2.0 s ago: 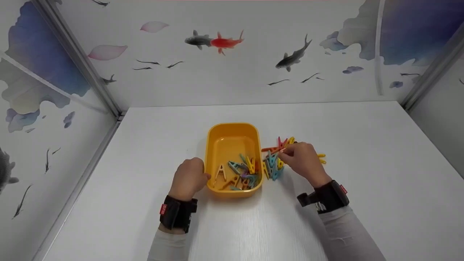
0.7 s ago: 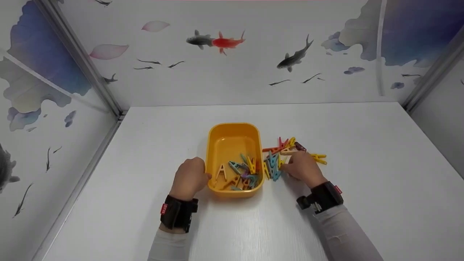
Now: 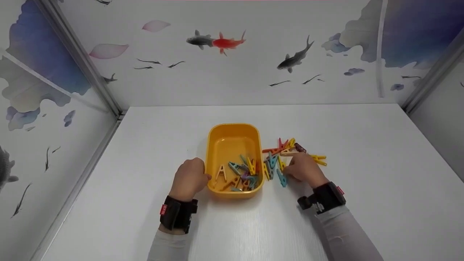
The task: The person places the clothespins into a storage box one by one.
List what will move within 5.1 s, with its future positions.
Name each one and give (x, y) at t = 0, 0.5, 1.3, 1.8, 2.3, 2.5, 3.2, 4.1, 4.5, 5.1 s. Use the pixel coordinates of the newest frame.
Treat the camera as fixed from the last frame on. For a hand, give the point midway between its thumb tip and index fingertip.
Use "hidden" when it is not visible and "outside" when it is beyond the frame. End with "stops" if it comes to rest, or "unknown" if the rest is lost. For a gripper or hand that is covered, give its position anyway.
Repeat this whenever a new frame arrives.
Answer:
teal clothespin: (282, 178) (286, 181) (270, 161) (248, 173) (236, 187) stops
yellow clothespin: (266, 171) (266, 171) (266, 171) (266, 171) (266, 171) (266, 171) (266, 171) (265, 170) (265, 170) (269, 162)
right hand: (287, 172) (292, 174) (278, 155) (257, 165) (264, 161) (270, 160) (275, 172) (271, 179) (272, 177) (279, 172)

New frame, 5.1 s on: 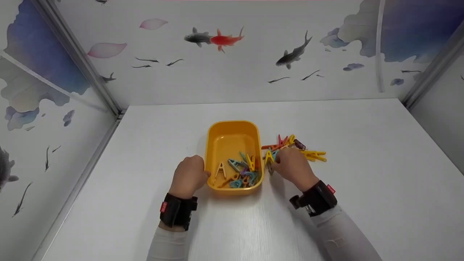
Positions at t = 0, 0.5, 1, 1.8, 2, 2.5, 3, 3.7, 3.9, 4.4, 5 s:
yellow clothespin: (269, 158) (264, 153) (251, 158) (251, 170) stops
yellow clothespin: (281, 163) (281, 163) (281, 163) (281, 163) (281, 163) (281, 163) (281, 163) (284, 163) (284, 163) (279, 153) (260, 159)
right hand: (279, 168) (276, 163) (262, 166) (276, 155) (280, 153) (289, 155) (288, 157) (291, 159) (290, 157) (286, 149) (268, 151)

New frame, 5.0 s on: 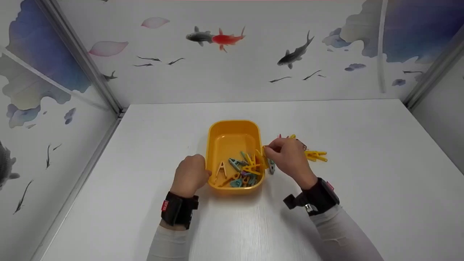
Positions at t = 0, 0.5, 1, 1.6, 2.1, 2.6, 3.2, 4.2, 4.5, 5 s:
yellow clothespin: (261, 159) (250, 167) (241, 174) stops
right hand: (269, 151) (258, 160) (263, 157) (275, 152) (280, 156) (278, 160) (276, 159) (277, 152) (278, 153) (280, 146)

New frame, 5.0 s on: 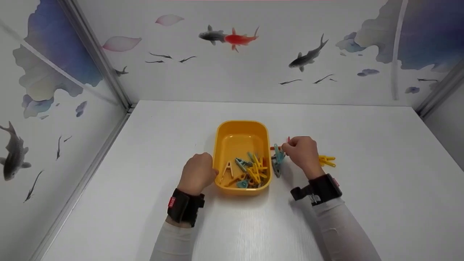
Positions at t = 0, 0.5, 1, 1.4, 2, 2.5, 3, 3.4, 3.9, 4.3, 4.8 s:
teal clothespin: (279, 154) (270, 153) (253, 164) (234, 176) stops
gray-green clothespin: (276, 168) (276, 168) (276, 168) (276, 168) (276, 168) (276, 168) (276, 168) (276, 168) (279, 168) (278, 158) (267, 155)
right hand: (288, 149) (279, 147) (260, 156) (256, 159) (271, 151) (282, 155) (286, 163) (285, 165) (288, 163) (285, 154) (275, 148)

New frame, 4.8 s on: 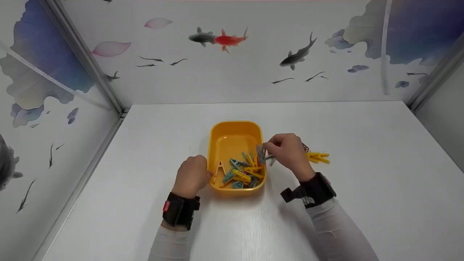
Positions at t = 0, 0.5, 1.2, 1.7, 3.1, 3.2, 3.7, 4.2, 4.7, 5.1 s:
gray-green clothespin: (261, 154) (242, 166) stops
gray clothespin: (271, 159) (271, 159) (271, 159) (271, 159) (275, 152) (275, 152) (269, 146) (257, 149) (254, 161) (254, 161)
right hand: (268, 147) (256, 154) (272, 150) (276, 159) (283, 162) (283, 160) (276, 154) (267, 157) (273, 150) (282, 147)

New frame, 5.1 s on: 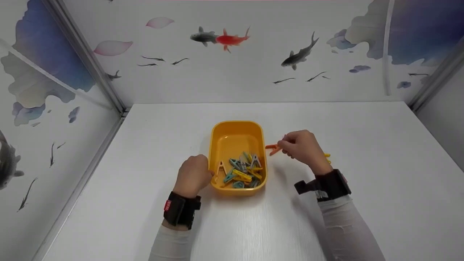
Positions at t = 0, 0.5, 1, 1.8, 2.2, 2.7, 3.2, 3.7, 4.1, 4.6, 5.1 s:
yellow clothespin: (311, 157) (311, 157) (311, 157) (310, 157) (310, 156) (286, 144) (253, 152) (250, 156) (243, 154) stops
right hand: (283, 147) (299, 144) (314, 147) (323, 158) (318, 153) (296, 142) (265, 150) (264, 150) (287, 139) (306, 138) (314, 144)

